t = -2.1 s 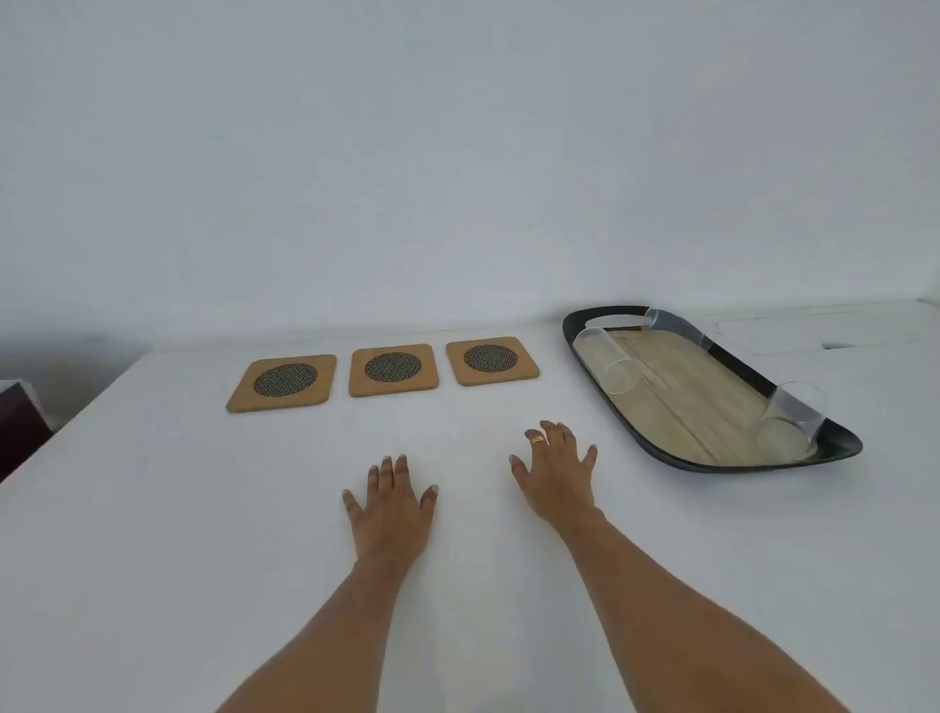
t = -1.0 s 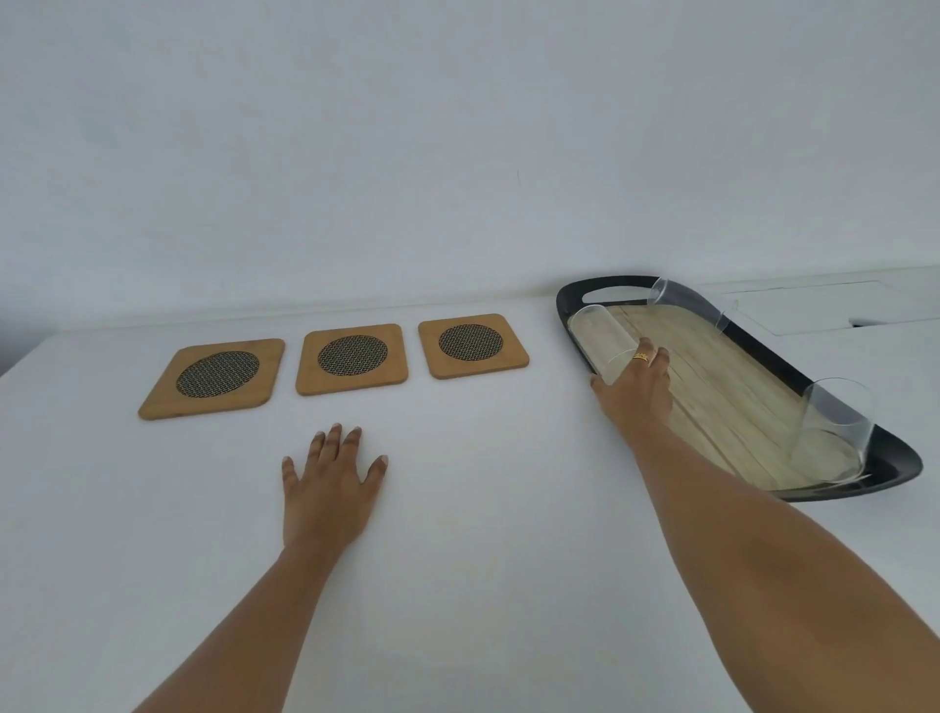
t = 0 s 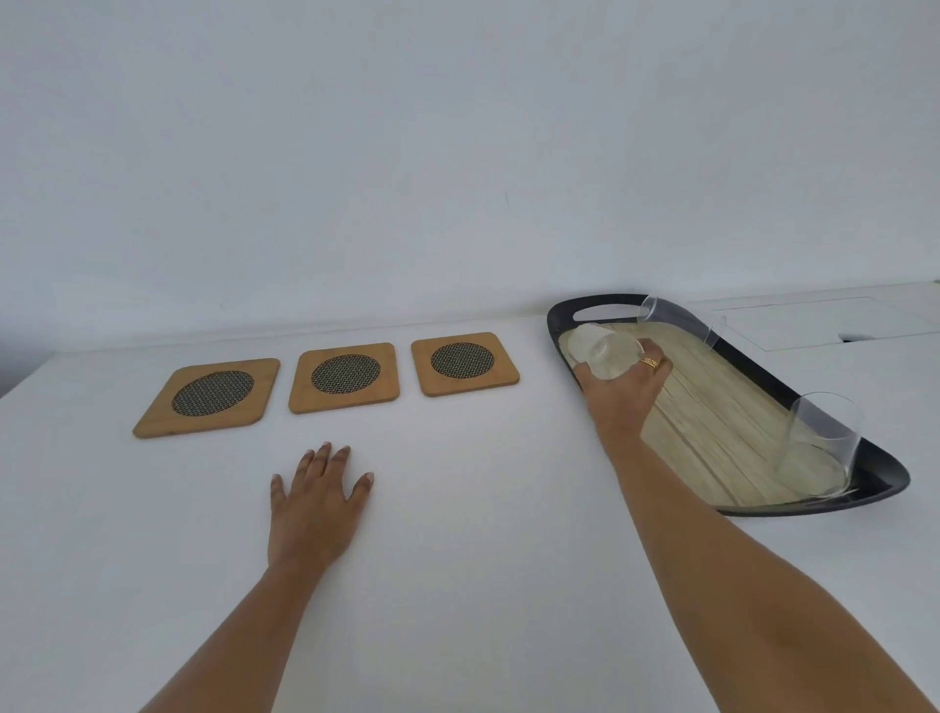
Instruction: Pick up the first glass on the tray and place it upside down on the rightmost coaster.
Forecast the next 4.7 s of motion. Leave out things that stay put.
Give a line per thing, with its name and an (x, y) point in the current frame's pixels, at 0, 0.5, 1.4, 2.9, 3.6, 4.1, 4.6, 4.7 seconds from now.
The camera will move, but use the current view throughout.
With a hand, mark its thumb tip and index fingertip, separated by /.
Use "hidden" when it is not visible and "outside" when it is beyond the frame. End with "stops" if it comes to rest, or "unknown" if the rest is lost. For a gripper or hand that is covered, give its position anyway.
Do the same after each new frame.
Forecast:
clear drinking glass: (604, 350) (526, 372) (526, 373) (458, 331) stops
right hand: (580, 368)/(636, 345) (558, 341)/(568, 359) (539, 350)/(506, 358) (446, 316)/(460, 290) (459, 322)/(461, 290) (457, 322)/(460, 289) (436, 406)/(442, 379) (439, 424)/(449, 396)

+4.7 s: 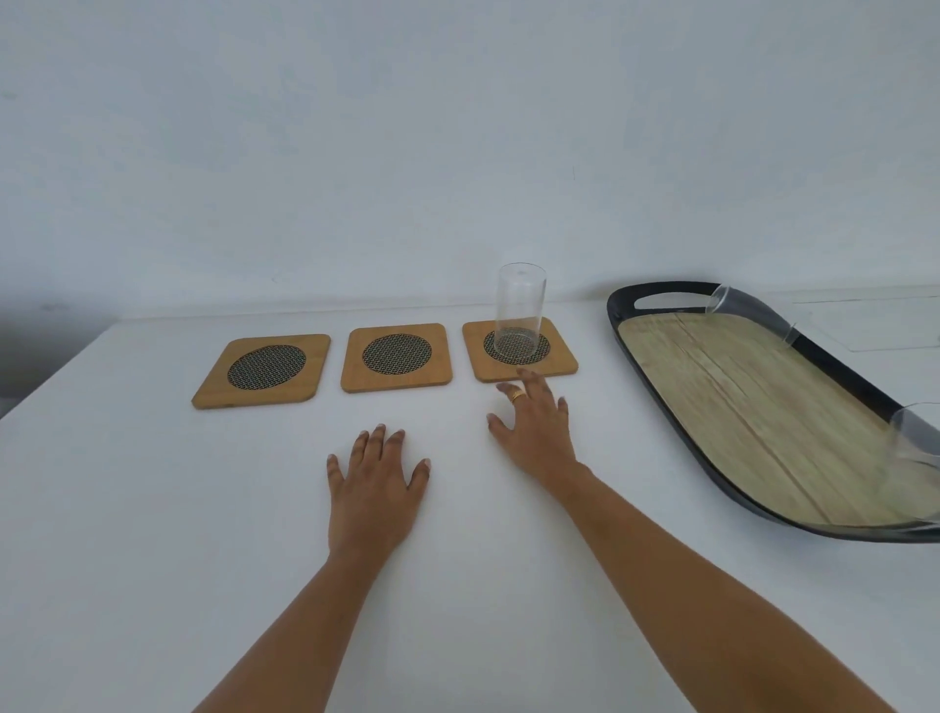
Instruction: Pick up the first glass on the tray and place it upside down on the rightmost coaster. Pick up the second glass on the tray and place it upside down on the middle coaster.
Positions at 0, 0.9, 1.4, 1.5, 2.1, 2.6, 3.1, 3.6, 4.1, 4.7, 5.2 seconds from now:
clear drinking glass: (912, 462) (912, 462) (916, 451) (899, 452) (868, 460) (828, 461) (775, 423) (689, 366) (537, 369) (462, 347) (421, 354)
left hand: (424, 454)/(399, 422) (531, 474)/(514, 430) (532, 475)/(515, 431) (532, 475)/(515, 431) (531, 473)/(515, 431) (531, 473)/(515, 430) (522, 471)/(507, 428) (522, 473)/(504, 433) (485, 476)/(465, 435) (403, 462)/(380, 432) (360, 442)/(342, 418)
right hand: (495, 413)/(504, 384) (734, 408)/(774, 380) (825, 444)/(865, 435) (824, 436)/(850, 436) (854, 447)/(879, 406) (803, 430)/(865, 398) (764, 379)/(859, 380) (657, 350)/(725, 299) (566, 336)/(574, 379) (456, 344)/(446, 361) (398, 337)/(420, 320)

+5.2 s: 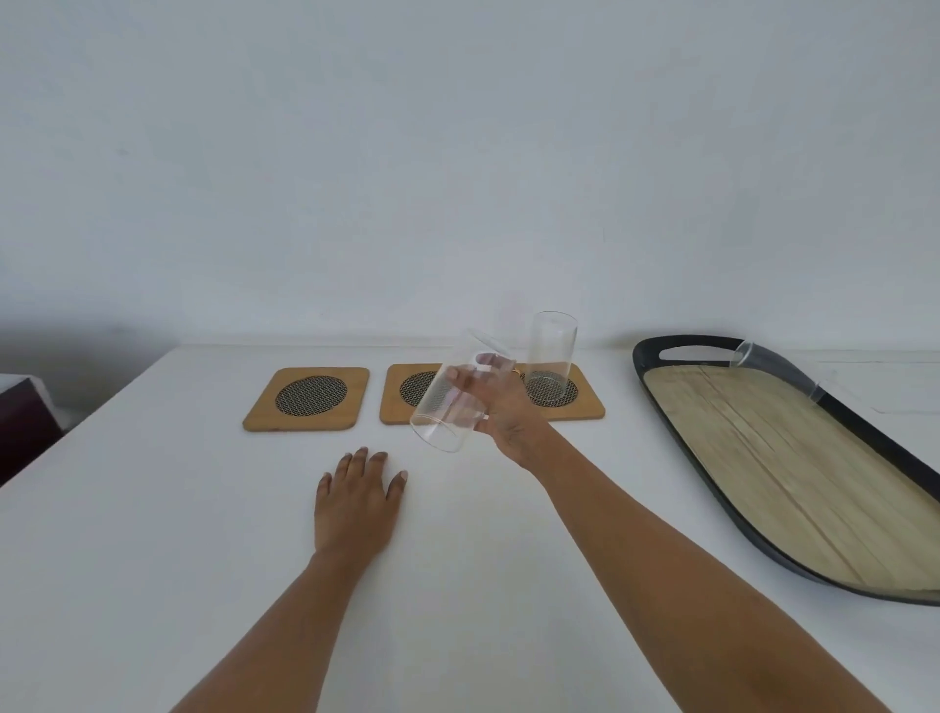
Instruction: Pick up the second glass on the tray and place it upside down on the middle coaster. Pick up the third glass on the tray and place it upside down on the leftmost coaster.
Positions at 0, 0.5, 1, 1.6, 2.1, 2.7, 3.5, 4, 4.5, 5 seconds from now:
clear drinking glass: (461, 391) (435, 372) (431, 357) stops
left hand: (398, 471)/(380, 447) (398, 469)/(379, 445) (399, 469)/(379, 446) (398, 469)/(379, 446) (398, 469)/(379, 446) (399, 469)/(380, 445) (404, 484)/(391, 459) (516, 482)/(498, 454) (609, 461)/(589, 428) (611, 460)/(591, 427)
right hand: (444, 374)/(463, 360) (405, 368)/(441, 315) (416, 339)/(442, 309) (420, 339)/(432, 309) (420, 341)/(429, 311) (429, 354)/(451, 321) (498, 467)/(511, 439) (559, 473)/(569, 446) (726, 419)/(754, 390) (756, 405)/(792, 364)

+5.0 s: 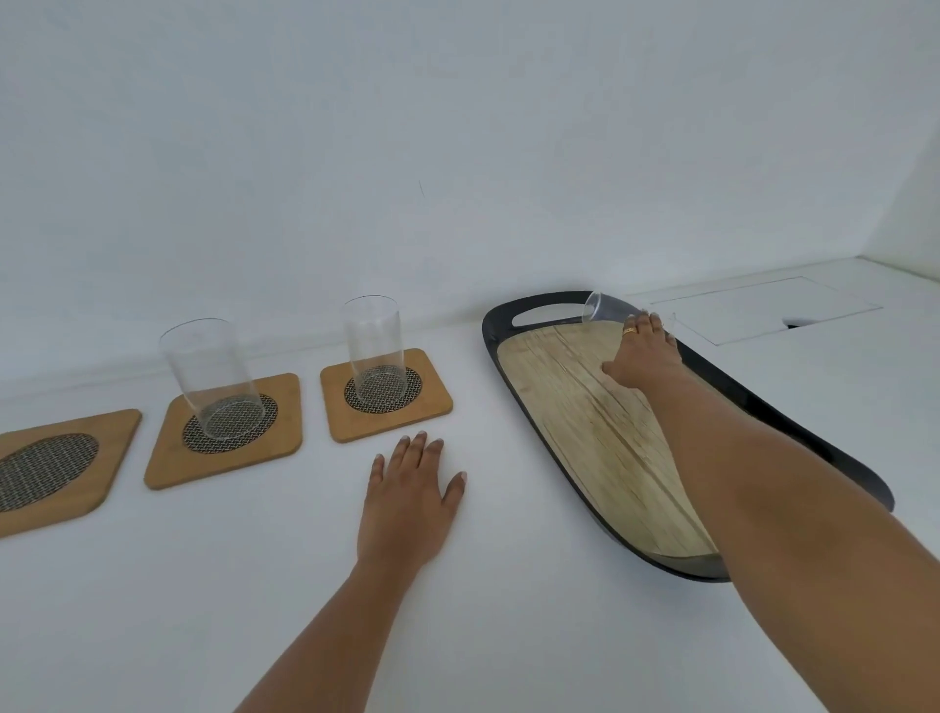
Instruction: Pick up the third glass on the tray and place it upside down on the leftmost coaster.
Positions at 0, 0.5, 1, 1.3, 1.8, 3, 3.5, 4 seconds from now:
clear drinking glass: (620, 312) (615, 312) (589, 327) (573, 341) (559, 350) (598, 380) (603, 382) (562, 394)
left hand: (457, 466)/(434, 427) (458, 465)/(435, 428) (457, 465)/(435, 426) (457, 465)/(435, 426) (458, 464)/(435, 426) (410, 526)/(394, 483) (384, 555)/(375, 507) (372, 569)/(368, 517)
right hand: (606, 362)/(635, 312) (619, 336)/(645, 312) (564, 353)/(600, 306) (553, 348)/(589, 317) (557, 371)/(574, 320) (595, 369)/(645, 353) (632, 338)/(643, 357) (580, 364)/(552, 375)

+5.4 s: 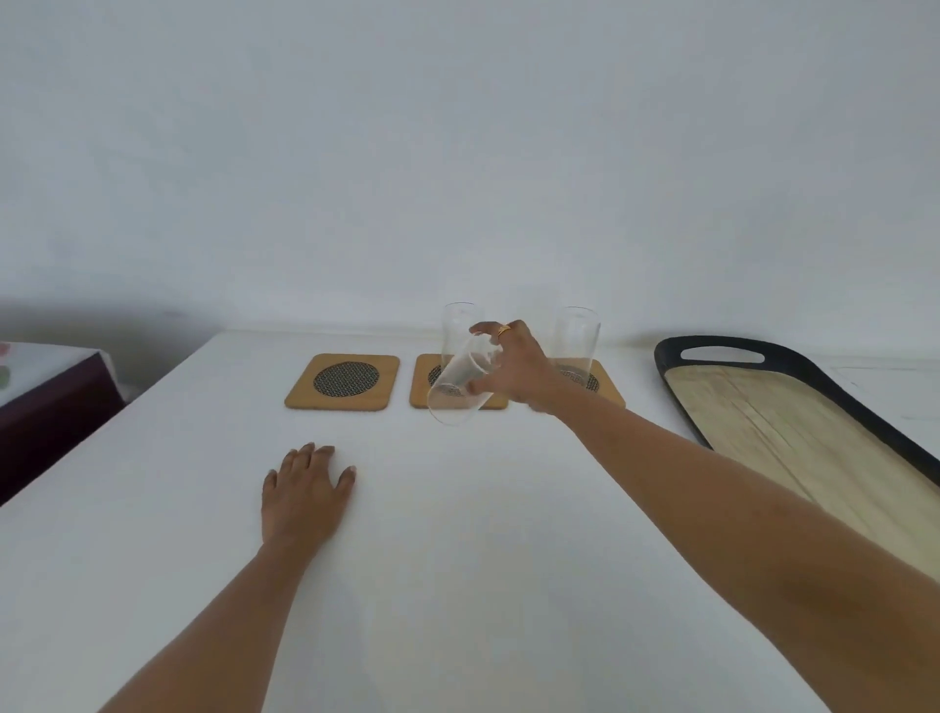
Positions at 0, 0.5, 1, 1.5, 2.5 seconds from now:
clear drinking glass: (466, 379) (373, 361) (345, 345) (343, 347) (332, 345)
left hand: (347, 466)/(326, 445) (321, 455)/(298, 435) stops
right hand: (461, 388)/(470, 330) (362, 356)/(376, 307) (331, 338)/(344, 304) (340, 334)/(334, 311) (322, 342)/(318, 308)

